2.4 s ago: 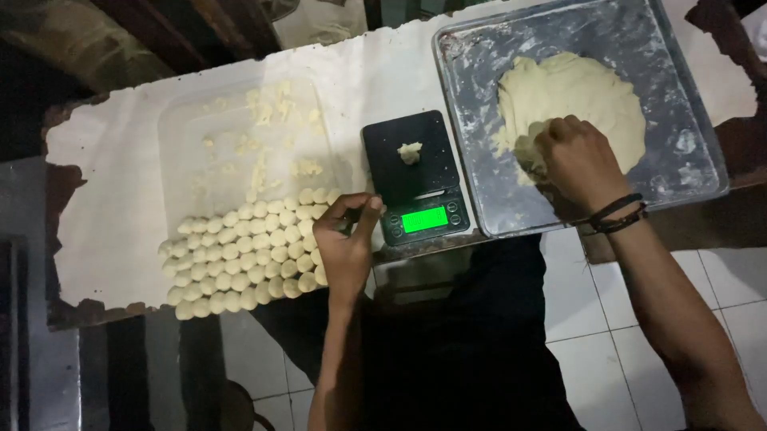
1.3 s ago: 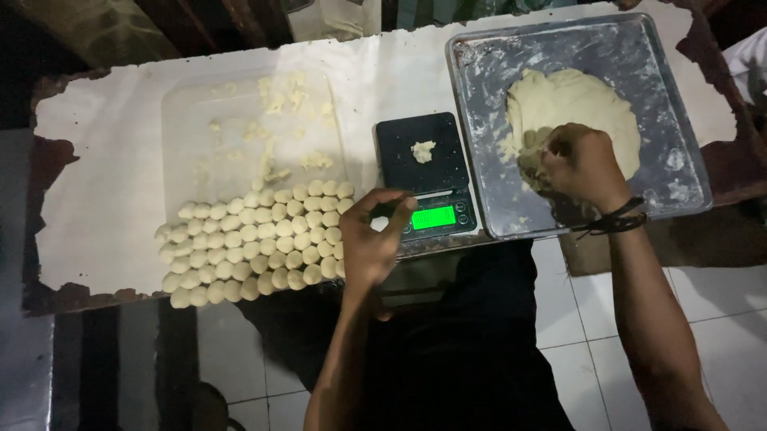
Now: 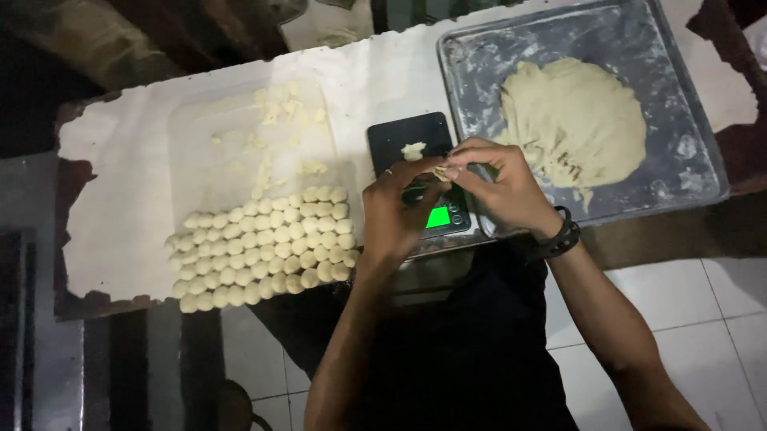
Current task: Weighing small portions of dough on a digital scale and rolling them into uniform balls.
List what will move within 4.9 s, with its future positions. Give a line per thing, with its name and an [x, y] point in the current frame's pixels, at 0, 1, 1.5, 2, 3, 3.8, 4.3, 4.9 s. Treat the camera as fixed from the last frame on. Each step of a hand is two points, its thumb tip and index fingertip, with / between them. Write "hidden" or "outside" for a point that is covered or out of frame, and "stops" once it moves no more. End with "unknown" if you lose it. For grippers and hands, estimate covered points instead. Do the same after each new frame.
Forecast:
left hand: [451, 186]/[445, 159] [431, 174]/[417, 162] [402, 158]/[406, 133] [407, 152]/[402, 148] [350, 200]/[344, 196] [423, 161]/[416, 159] [420, 164]/[417, 163] [425, 156]/[417, 157]
right hand: [446, 173]/[442, 170] [443, 158]/[437, 123] [515, 138]/[518, 116] [551, 163]/[559, 147] [420, 173]/[429, 157] [426, 160]/[426, 162] [457, 146]/[450, 152] [558, 122]/[562, 123]

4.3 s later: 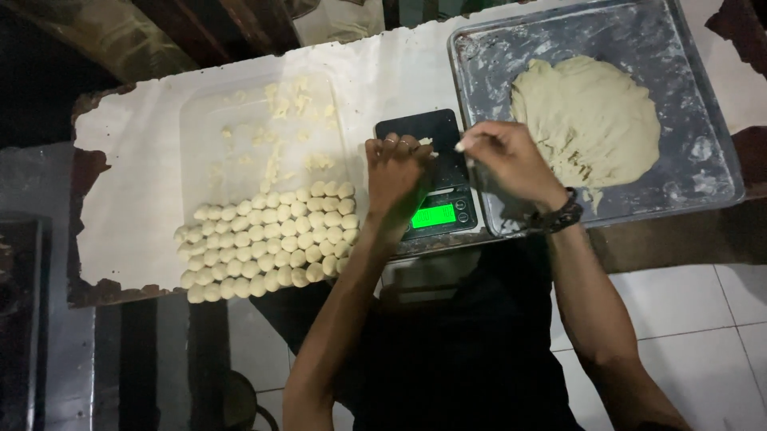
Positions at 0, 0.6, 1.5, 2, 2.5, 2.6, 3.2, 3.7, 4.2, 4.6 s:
dough portion: [427, 145] [429, 148] [411, 156] [411, 156] [423, 151] [423, 149] [420, 144] [417, 151] stops
left hand: [429, 160]/[426, 159] [434, 153]/[425, 153] [363, 153]/[364, 161] [402, 162]/[402, 151] [421, 157]/[421, 155] [419, 157]/[421, 157] [433, 152]/[425, 134] [394, 147]/[395, 150] [388, 164]/[385, 158] [360, 176]/[357, 165]
right hand: [466, 143]/[460, 148] [570, 120]/[575, 120] [592, 107]/[588, 107] [475, 140]/[483, 132] [436, 164]/[437, 159] [438, 166]/[439, 163] [552, 121]/[547, 127] [598, 113]/[605, 112] [473, 140]/[471, 130] [571, 94]/[574, 97]

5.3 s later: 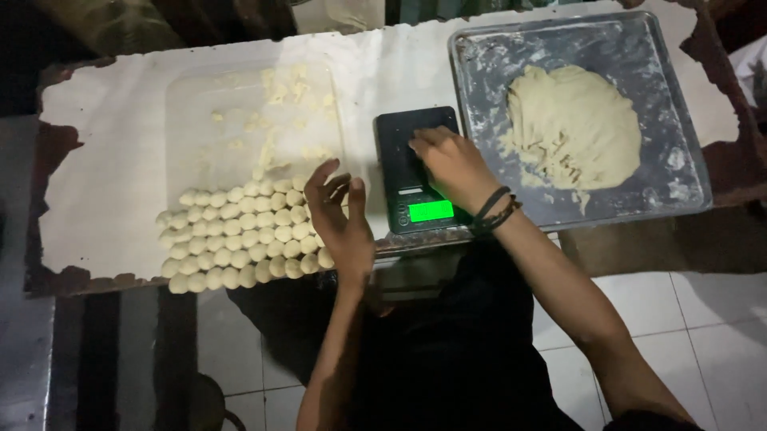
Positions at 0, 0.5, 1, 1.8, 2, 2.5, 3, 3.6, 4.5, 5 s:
dough portion: [414, 167] [404, 193] hidden hidden hidden [434, 147] [433, 149] [414, 156] [116, 219] [127, 219]
left hand: [356, 180]/[337, 163] [358, 165]/[397, 135] [340, 168]/[398, 142] [309, 182]/[377, 121] [351, 263]/[324, 169] [274, 180]/[319, 133] [303, 192]/[298, 186] [153, 340]/[160, 356] [153, 381]/[162, 388] [151, 372]/[175, 371]
right hand: [420, 158]/[413, 150] [410, 198]/[402, 177] [363, 289]/[354, 199] [386, 269]/[341, 225] [383, 251]/[348, 221] [418, 158]/[428, 131] [571, 93]/[576, 93] [430, 148]/[434, 123] [149, 206]/[137, 201] [176, 205]/[146, 205]

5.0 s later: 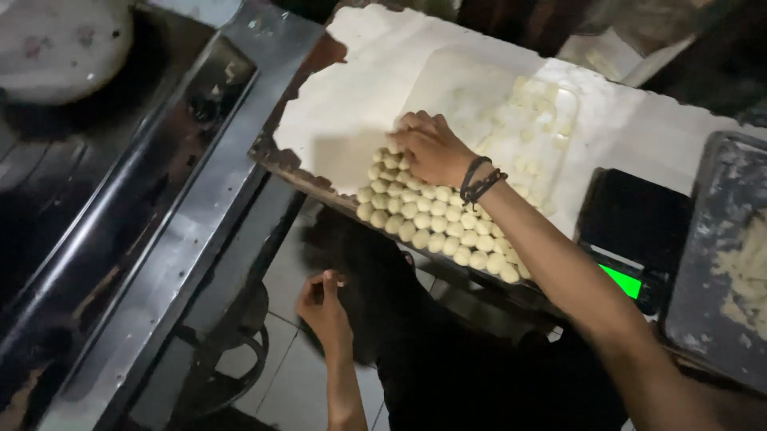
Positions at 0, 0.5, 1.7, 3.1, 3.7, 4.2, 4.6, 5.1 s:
torn dough piece: hidden hidden outside [699, 248] [651, 224] [649, 233] [685, 222] [623, 200]
small dough scrap: hidden hidden hidden hidden [741, 210] [672, 211] stops
left hand: [328, 271]/[339, 281] [560, 318]/[561, 311] [743, 364]/[733, 352] [687, 250]/[699, 241] [646, 227]/[653, 221] [674, 251]/[659, 234] [704, 234]/[700, 224] [644, 207]/[632, 197]
right hand: [415, 152]/[390, 139] [759, 258]/outside outside [714, 254]/[720, 247] [751, 209]/[752, 204] [684, 213]/[686, 206] [690, 243]/[704, 215] [660, 229]/[651, 230]

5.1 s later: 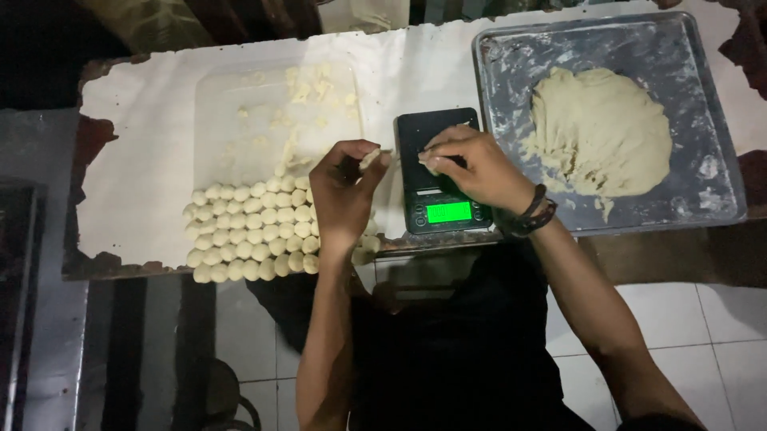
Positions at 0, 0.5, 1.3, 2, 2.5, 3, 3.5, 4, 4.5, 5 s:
torn dough piece: [370, 158] [370, 172] [421, 151] [378, 137] [377, 145] [443, 138] [480, 162] [483, 163] hidden hidden
small dough scrap: [424, 159] [418, 175] stops
small dough scrap: hidden hidden [437, 152] [410, 126] [405, 127] [412, 130] stops
left hand: [389, 156]/[377, 151] [385, 172]/[376, 170] [425, 156]/[426, 141] [370, 140]/[376, 131] [359, 144]/[347, 112] [442, 138]/[425, 102] [463, 150]/[437, 137] [477, 169]/[478, 168] [484, 181]/[480, 176] [490, 174]/[479, 174]
right hand: [430, 160]/[426, 164] [413, 194]/[410, 164] [434, 160]/[437, 157] [416, 127]/[419, 125] [407, 127]/[408, 119] [451, 144]/[450, 147] [485, 163]/[482, 158] [488, 169]/[483, 156] [610, 146]/[619, 131] [586, 178]/[596, 164]

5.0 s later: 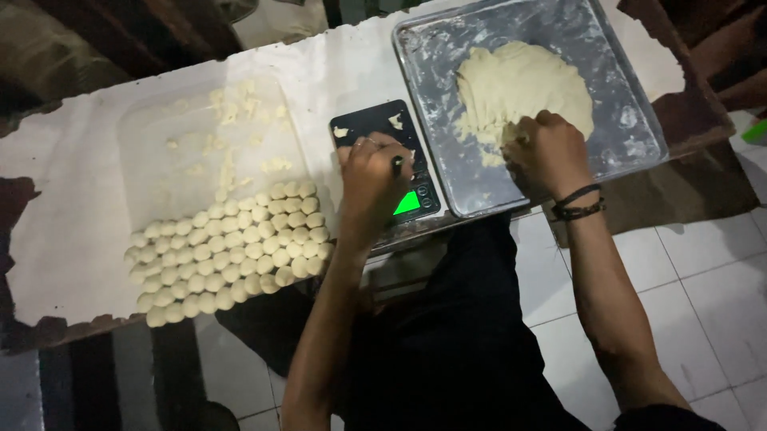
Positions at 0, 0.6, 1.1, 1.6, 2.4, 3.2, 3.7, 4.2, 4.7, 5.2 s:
small dough scrap: hidden hidden [433, 110] [382, 125] [370, 137] [381, 146] stops
left hand: [418, 161]/[409, 162] [423, 144]/[413, 147] [424, 112]/[421, 104] [377, 124]/[383, 126] [374, 133]/[375, 139] [327, 114]/[339, 116] [330, 169]/[339, 178] [335, 167]/[347, 177] [387, 163]/[387, 159] [373, 156]/[375, 152]
right hand: [516, 148]/[523, 133] [529, 135]/[530, 128] [446, 108]/[437, 106] [383, 143]/[388, 108] [508, 107]/[511, 94] [517, 144]/[533, 123] [531, 140]/[535, 132] [550, 127]/[546, 128] [508, 133]/[520, 108] [433, 154]/[431, 131]

